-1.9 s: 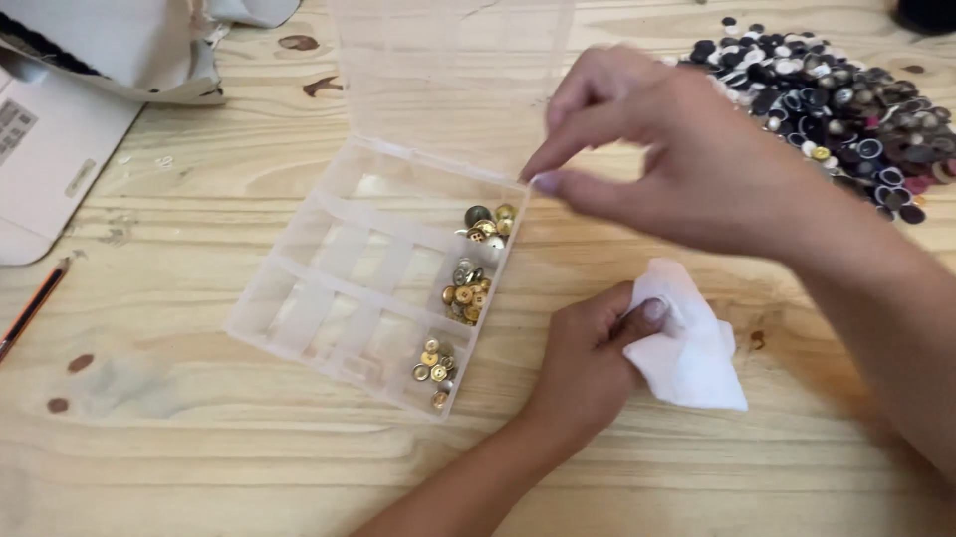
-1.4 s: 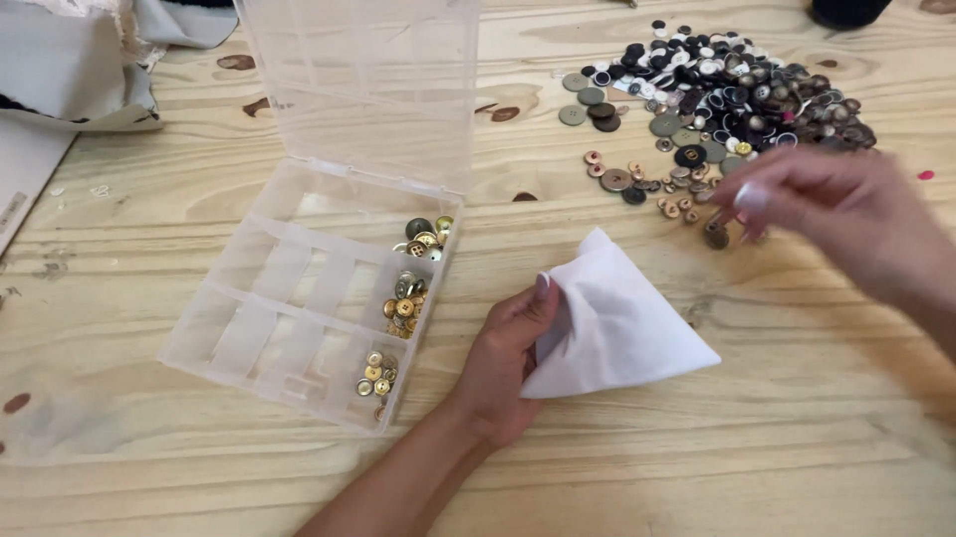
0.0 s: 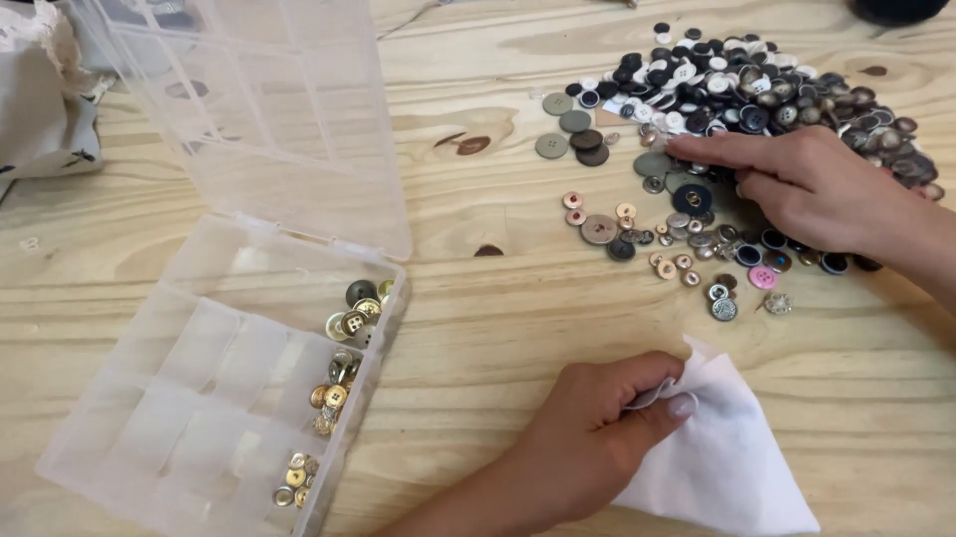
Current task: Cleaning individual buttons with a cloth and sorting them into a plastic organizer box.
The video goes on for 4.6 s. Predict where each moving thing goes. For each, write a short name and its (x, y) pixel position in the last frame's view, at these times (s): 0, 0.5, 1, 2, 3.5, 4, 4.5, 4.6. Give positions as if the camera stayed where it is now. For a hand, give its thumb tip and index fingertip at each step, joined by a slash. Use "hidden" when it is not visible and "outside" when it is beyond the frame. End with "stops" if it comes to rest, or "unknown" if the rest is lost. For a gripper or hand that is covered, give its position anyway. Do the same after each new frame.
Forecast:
left hand: (689, 405)/(647, 425) (686, 395)/(646, 415) (687, 401)/(644, 417) (685, 399)/(641, 422) (691, 398)/(650, 419) (693, 400)/(656, 420) (696, 401)/(678, 416) (695, 399)/(683, 414)
right hand: (757, 181)/(674, 144) (755, 189)/(660, 162) (690, 198)/(647, 159) (898, 75)/(846, 76) (737, 127)/(681, 107) (735, 112)/(677, 83) (708, 132)/(624, 99) (677, 128)/(626, 96)

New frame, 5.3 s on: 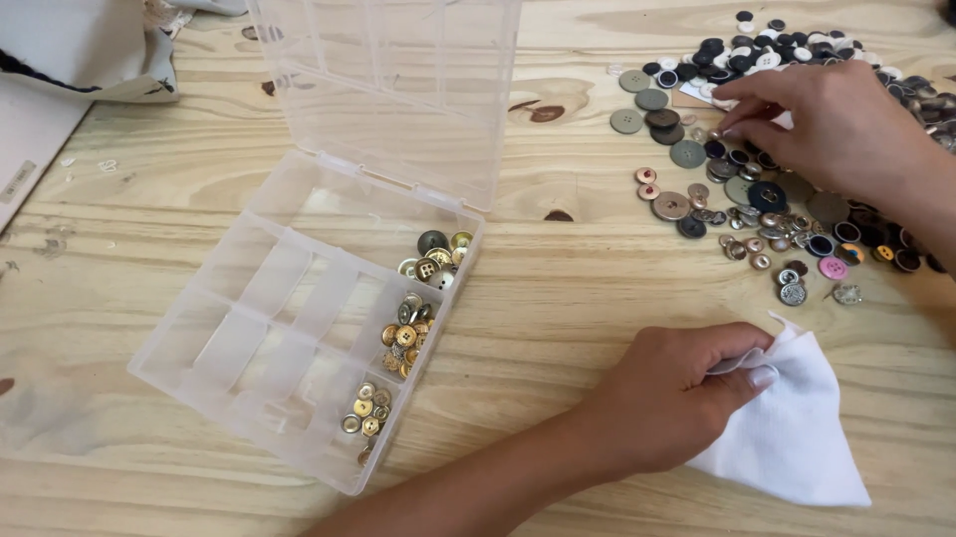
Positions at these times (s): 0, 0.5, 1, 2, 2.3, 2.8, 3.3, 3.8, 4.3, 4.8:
white cloth: (783, 427) (751, 378) (745, 379) (747, 371) (756, 372) (757, 369) (761, 388) (761, 394) (764, 405) (742, 405)
small dark gray button: (719, 134) (770, 337) (750, 330) (753, 316) (770, 302) (786, 291) (779, 302) (796, 315) hidden hidden
left hand: (766, 376)/(761, 385) (736, 303)/(710, 355) (734, 301)/(752, 337) (734, 298)/(749, 340) (736, 297)/(751, 333) (732, 296)/(750, 333) (753, 332)/(700, 375) (752, 327)/(725, 378) (786, 365)/(771, 354) (775, 344)/(746, 365)
right hand: (743, 127)/(719, 92) (797, 342)/(762, 281) (772, 354)/(759, 330) (769, 339)/(769, 303) (780, 317)/(793, 287) (826, 323)/(845, 279) (791, 310)/(784, 307) (814, 306)/(785, 323) (810, 346)/(795, 344) (813, 406)/(778, 354)

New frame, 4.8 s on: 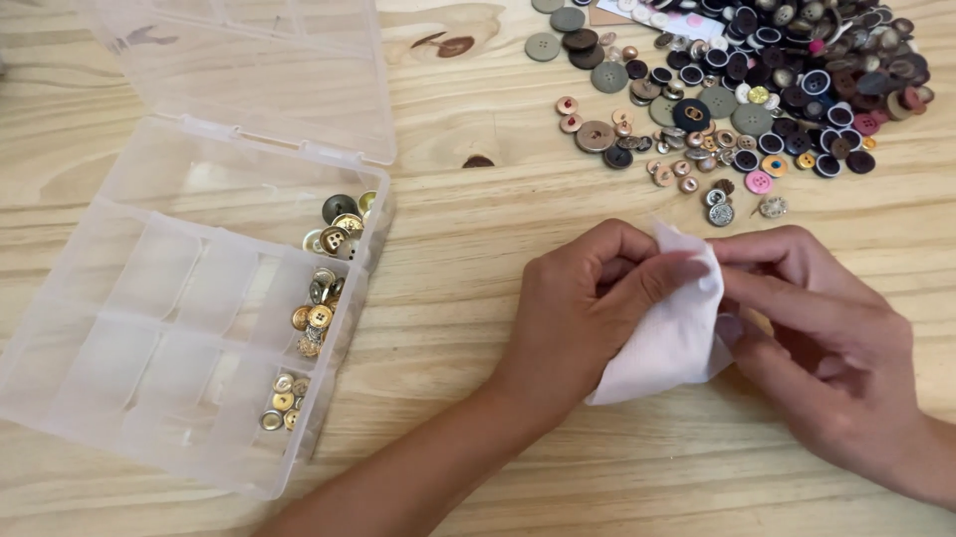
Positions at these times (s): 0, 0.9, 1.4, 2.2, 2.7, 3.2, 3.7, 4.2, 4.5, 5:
white cloth: (668, 328) (668, 321) (685, 308) (679, 316) (731, 366) (810, 446) (792, 455) (753, 387) stops
small dark gray button: hidden hidden hidden (678, 234) (635, 246) (629, 248) (587, 228) (549, 209) (549, 211) (542, 218)
left hand: (694, 262)/(670, 288) (698, 295)/(657, 324) (702, 294)/(668, 335) (666, 248)/(599, 299) (728, 414)/(680, 418) (759, 510)/(713, 500) (754, 514)/(712, 496) (751, 491)/(722, 498) (759, 494)/(727, 501) (762, 495)/(736, 503)
right hand: (736, 319)/(701, 271) (744, 323)/(689, 265) (753, 301)/(717, 269) (709, 279)/(758, 234) (707, 231)/(684, 209) (639, 266)/(623, 236) (631, 249)/(626, 228) (555, 208)/(551, 199) (574, 209)/(564, 189) (544, 230)/(542, 206)

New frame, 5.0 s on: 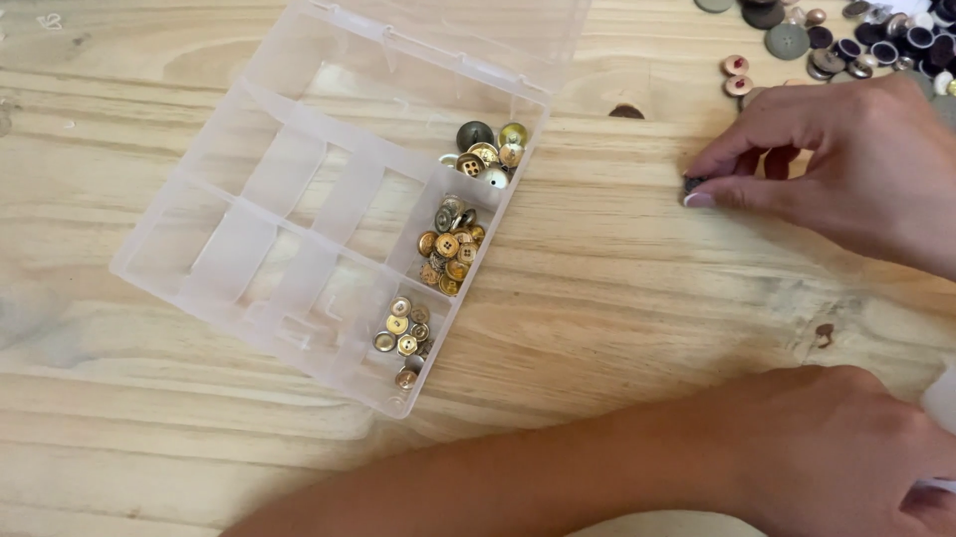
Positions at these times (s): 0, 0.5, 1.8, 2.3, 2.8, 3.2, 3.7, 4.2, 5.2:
white cloth: (943, 410) (930, 397) (926, 424) (911, 426) (914, 426) (917, 427) (921, 424) (923, 421) (873, 354)
small shiny metal button: hidden hidden hidden hidden hidden hidden outside outside (889, 277)
left hand: (935, 518)/(886, 520) (924, 518)/(874, 521) (953, 380)/(909, 394) (934, 352)/(937, 371) (934, 352)/(950, 370) (933, 351)/(948, 370) (932, 349)/(951, 370) (929, 342)/(941, 360) (859, 240)/(852, 299)
right hand: (695, 198)/(697, 171) (710, 174)/(692, 167) outside outside outside outside outside outside (914, 290)/(902, 258)

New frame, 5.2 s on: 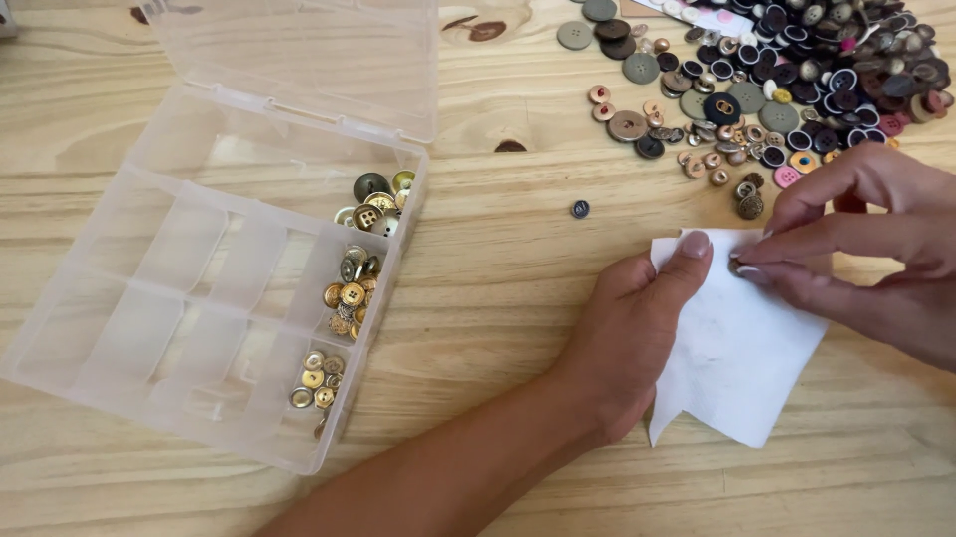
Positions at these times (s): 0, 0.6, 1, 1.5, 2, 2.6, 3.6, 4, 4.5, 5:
white cloth: (732, 336) (725, 333) (717, 331) (717, 335) (719, 331) (739, 335) (760, 373) (740, 371) (731, 351) (733, 337)
small shiny metal button: (736, 265) (729, 258) (711, 257) (714, 286) (727, 273) (756, 256) hidden hidden hidden hidden
left hand: (704, 238)/(709, 289) (702, 236)/(717, 287) (694, 232)/(706, 280) (702, 233)/(699, 296) (696, 227)/(720, 271) (725, 248)/(738, 290) (787, 317)/(766, 299) (762, 291)/(747, 300) (746, 275)/(754, 291) (747, 261)/(752, 263)
right hand: (758, 274)/(741, 249) (746, 274)/(738, 243) (727, 274)/(717, 244) (723, 297)/(715, 276) (776, 284)/(740, 254) (776, 253)/(762, 243) (847, 309)/(787, 286) (787, 334)/(775, 281) (738, 321)/(764, 275) (769, 288)/(782, 250)

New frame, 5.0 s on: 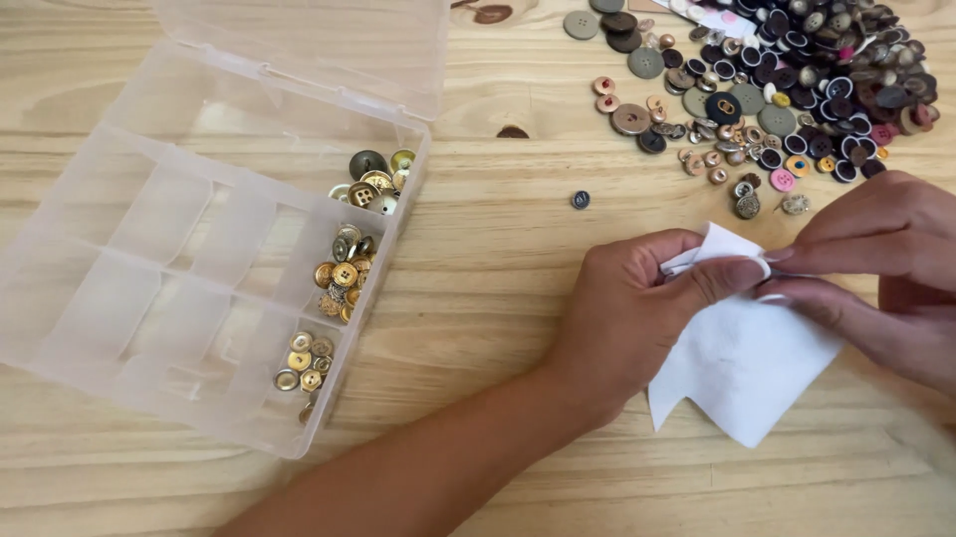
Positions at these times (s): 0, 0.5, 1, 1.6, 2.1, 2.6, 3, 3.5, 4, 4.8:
white cloth: (735, 340) (733, 329) (734, 328) (722, 324) (724, 317) (727, 304) (723, 305) (686, 344) (638, 374) (638, 374)
left hand: (754, 265)/(756, 268) (734, 279)/(724, 233) (699, 294)/(696, 305) (721, 258)/(697, 296) (717, 254)/(716, 284) (716, 275)/(708, 290) (712, 278)/(707, 260) (675, 308)/(661, 213) (580, 390)/(564, 305) (614, 441)/(622, 416)
right hand: (770, 293)/(785, 256) (770, 293)/(761, 248) (752, 283)/(753, 262) (764, 301)/(764, 270) (780, 282)/(759, 251) (762, 280)/(744, 239) (756, 269)/(738, 238) unknown

